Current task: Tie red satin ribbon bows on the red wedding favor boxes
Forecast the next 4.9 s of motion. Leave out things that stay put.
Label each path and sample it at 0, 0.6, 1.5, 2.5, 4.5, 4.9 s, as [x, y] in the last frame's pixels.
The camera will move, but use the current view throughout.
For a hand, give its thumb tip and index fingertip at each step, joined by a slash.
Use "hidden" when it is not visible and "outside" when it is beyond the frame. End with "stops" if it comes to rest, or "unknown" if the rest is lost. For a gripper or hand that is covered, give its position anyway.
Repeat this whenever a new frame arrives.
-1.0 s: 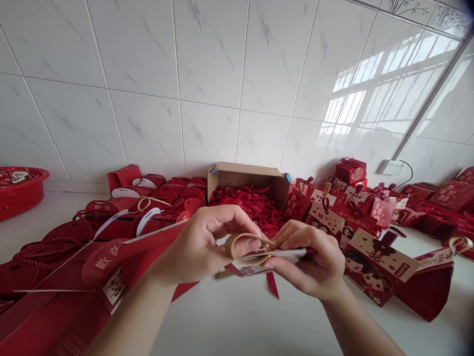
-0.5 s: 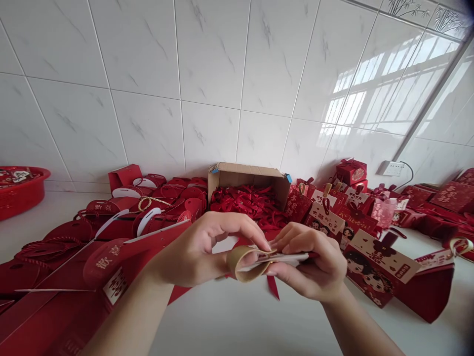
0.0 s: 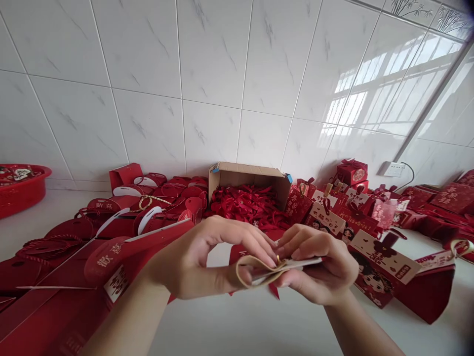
red favor box with white illustrated panel and tan loop handle: [270, 267] [263, 226] [267, 240] [258, 253] hidden [445, 247]
plain red favor box with punched hole: [159, 251] [159, 251] [159, 251] [159, 251] [164, 270] [186, 262]
left hand: [262, 290]/[283, 272] [273, 252]/[281, 257] [265, 250]/[285, 251] [266, 237]/[263, 193] [161, 242]/[164, 211] unknown
right hand: [279, 284]/[297, 267] [275, 251]/[280, 234] [281, 245]/[281, 249] [287, 212]/[288, 217] [382, 195]/[387, 181] [227, 227]/[233, 189]

